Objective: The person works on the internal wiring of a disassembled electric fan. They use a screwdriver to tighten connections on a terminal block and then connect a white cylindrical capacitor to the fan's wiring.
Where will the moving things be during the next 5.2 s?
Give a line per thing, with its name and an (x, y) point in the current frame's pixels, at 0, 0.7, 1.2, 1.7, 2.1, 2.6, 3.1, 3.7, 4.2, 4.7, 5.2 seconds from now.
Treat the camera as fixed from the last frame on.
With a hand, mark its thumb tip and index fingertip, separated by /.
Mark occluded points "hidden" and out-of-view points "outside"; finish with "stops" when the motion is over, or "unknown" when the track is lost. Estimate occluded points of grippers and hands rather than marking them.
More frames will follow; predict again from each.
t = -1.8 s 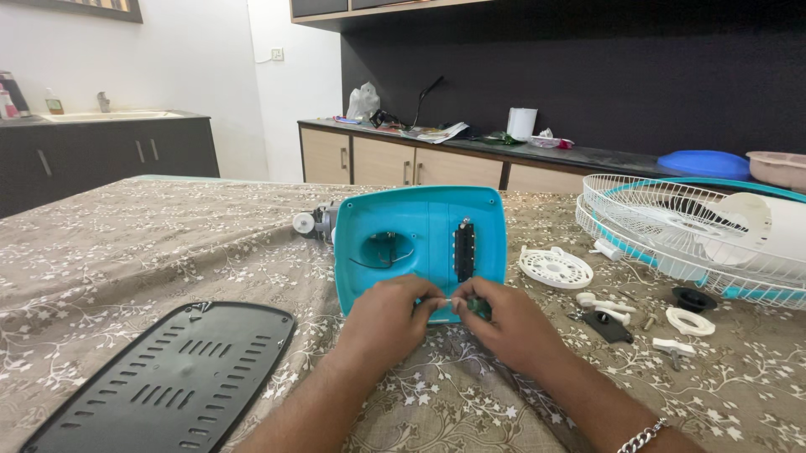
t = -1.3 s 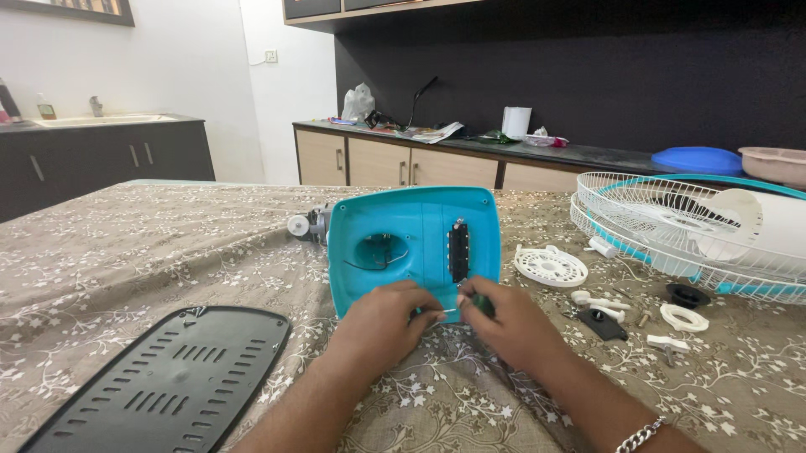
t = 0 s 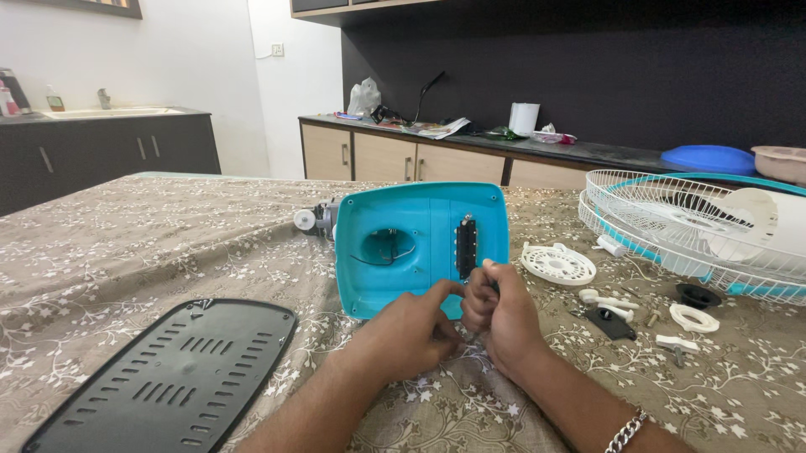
left hand: (451, 346)/(461, 299) (452, 347)/(460, 317) (449, 347)/(451, 345) (446, 350)/(446, 347) (444, 350)/(445, 347) (447, 350)/(457, 345) (454, 350)/(458, 345) (452, 350)/(452, 347) (452, 353)/(452, 349) (440, 350)/(440, 349) (454, 355)/(449, 338)
right hand: (491, 263)/(496, 299) (493, 258)/(496, 294) (482, 256)/(486, 290) (495, 258)/(497, 292) (497, 257)/(495, 291) (494, 257)/(494, 296) (473, 262)/(484, 301) (495, 252)/(493, 286) (500, 253)/(498, 284) (454, 282)/(463, 320) (511, 258)/(502, 298)

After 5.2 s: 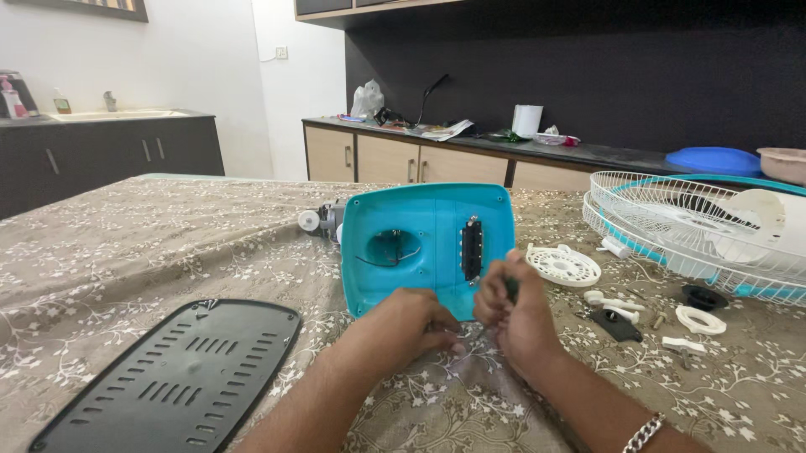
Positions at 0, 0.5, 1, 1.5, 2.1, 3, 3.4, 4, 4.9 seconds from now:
green-handled screwdriver: (510, 289) (529, 263) (490, 314) (480, 316) (485, 307) (507, 281) (536, 260) (675, 297) (593, 320)
left hand: (459, 352)/(453, 336) (454, 333)/(452, 322) (447, 314)/(447, 307) (451, 313)/(449, 306) (451, 299)/(450, 296) (446, 266)/(443, 272) (448, 270)/(444, 274) (444, 269)/(442, 269) (410, 252)/(412, 252)
right hand: (516, 256)/(507, 296) (498, 255)/(493, 267) (464, 322)/(459, 302) (467, 324)/(466, 310) (466, 310)/(466, 305) (484, 261)/(465, 274) (502, 251)/(495, 248) (647, 322)/(649, 314) (573, 332)/(570, 284)

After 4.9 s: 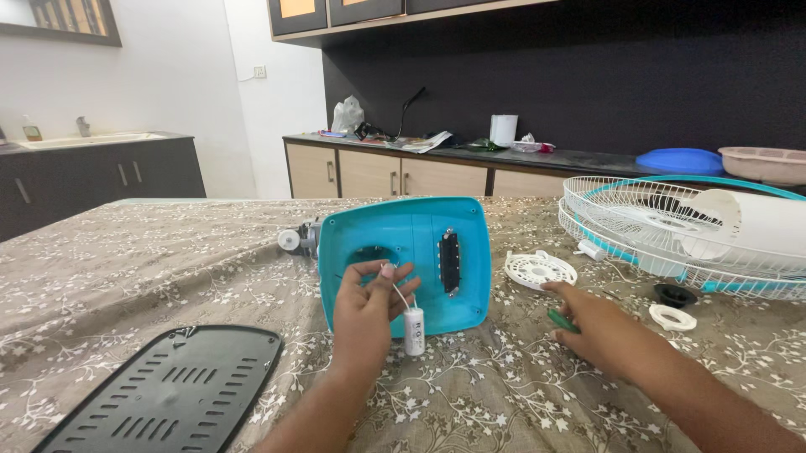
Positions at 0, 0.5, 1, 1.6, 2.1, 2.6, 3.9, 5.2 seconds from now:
green-handled screwdriver: (565, 323) (570, 347) stops
white cylindrical capacitor with wire leads: (414, 331) (424, 336) (403, 339) hidden hidden hidden hidden (479, 351)
left hand: (385, 267)/(387, 266) (388, 269)/(394, 267) (385, 271)/(388, 266) (402, 280)/(409, 282) (383, 270)/(391, 270) (411, 291)/(419, 307) (417, 305)/(418, 319) (412, 309)/(414, 309)
right hand: (549, 336)/(544, 289) (431, 285)/(411, 296) (410, 287)/(393, 280) (422, 291)/(418, 292) (428, 281)/(425, 284) (438, 304)/(440, 293) (432, 320)/(434, 310) (433, 302)/(444, 313)

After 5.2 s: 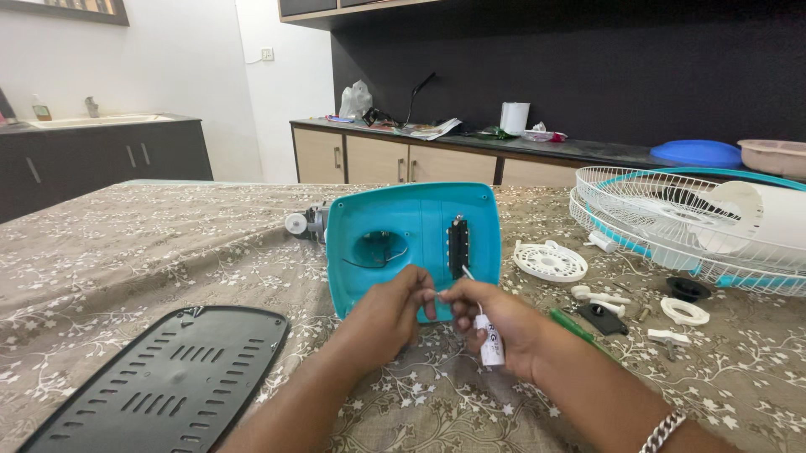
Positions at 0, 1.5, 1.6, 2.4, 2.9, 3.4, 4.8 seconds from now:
white cylindrical capacitor with wire leads: (489, 340) hidden hidden hidden hidden (480, 326) hidden
left hand: (422, 296)/(424, 296) (424, 283)/(430, 305) (430, 295)/(432, 307) (416, 282)/(428, 301) (416, 292)/(418, 308) (411, 269)/(415, 287) (421, 284)/(423, 298)
right hand: (444, 289)/(454, 301) (445, 308)/(446, 296) (445, 308)/(446, 296) (429, 314)/(428, 302) (430, 309)/(435, 298) (444, 276)/(443, 281) (438, 300)/(440, 292)

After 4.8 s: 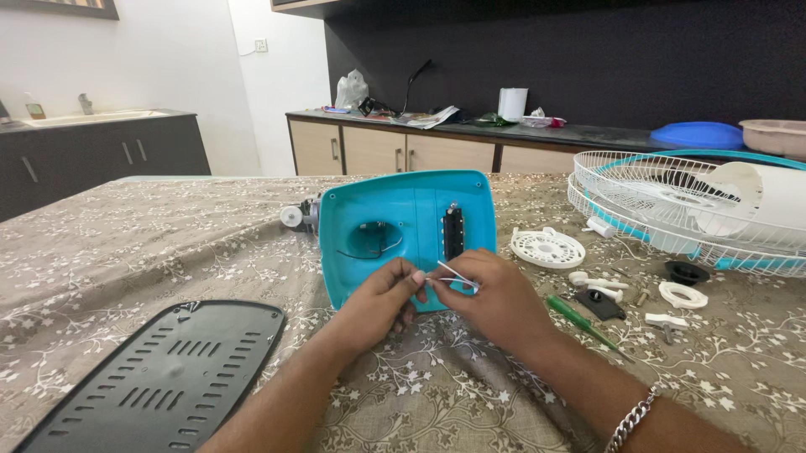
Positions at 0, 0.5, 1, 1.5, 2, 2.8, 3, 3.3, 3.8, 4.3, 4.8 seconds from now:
white cylindrical capacitor with wire leads: hidden (483, 327) (483, 326) (483, 325) (483, 323) (477, 285) (475, 285) (485, 279) (475, 294) (482, 285) (488, 277)
left hand: (419, 273)/(422, 288) (411, 265)/(420, 273) (420, 276)/(424, 292) (406, 256)/(417, 274) (426, 276)/(425, 275) (428, 270)/(427, 267) (423, 267)/(425, 272) (403, 244)/(409, 250) (421, 280)/(425, 273) (416, 269)/(415, 265) (412, 257)/(425, 269)
right hand: (437, 288)/(439, 281) (446, 274)/(448, 283) (438, 292)/(442, 286) (438, 276)/(441, 279) (439, 268)/(444, 280) (435, 274)/(441, 265) (435, 280)/(442, 271) (446, 265)/(451, 259) (437, 285)/(439, 273) (432, 277)/(429, 283) (450, 277)/(448, 265)

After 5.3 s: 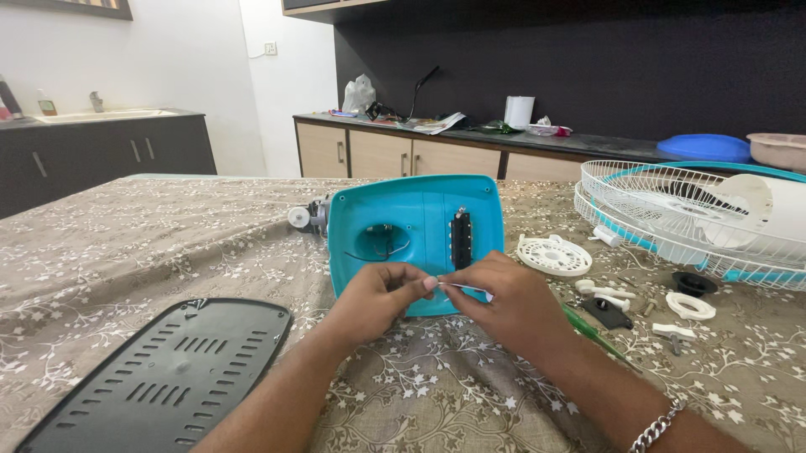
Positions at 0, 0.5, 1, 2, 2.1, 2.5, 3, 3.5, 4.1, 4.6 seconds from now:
white cylindrical capacitor with wire leads: (489, 296) (497, 331) (491, 290) (486, 291) (487, 290) (502, 335) (486, 294) (495, 333) (484, 292) (496, 334)
left hand: (430, 285)/(428, 294) (435, 280)/(432, 274) (430, 282)/(433, 302) (425, 286)/(424, 301) (416, 280)/(426, 295) (426, 296)/(420, 295) (426, 281)/(428, 303) (434, 289)/(431, 282) (427, 288)/(429, 303) (422, 266)/(429, 271)
right hand: (445, 294)/(446, 282) (455, 277)/(454, 288) (452, 297)/(450, 284) (444, 297)/(444, 287) (446, 297)/(446, 286) (449, 288)/(445, 302) (445, 297)/(443, 294) (449, 280)/(453, 296) (445, 295)/(446, 286) (453, 282)/(449, 291)

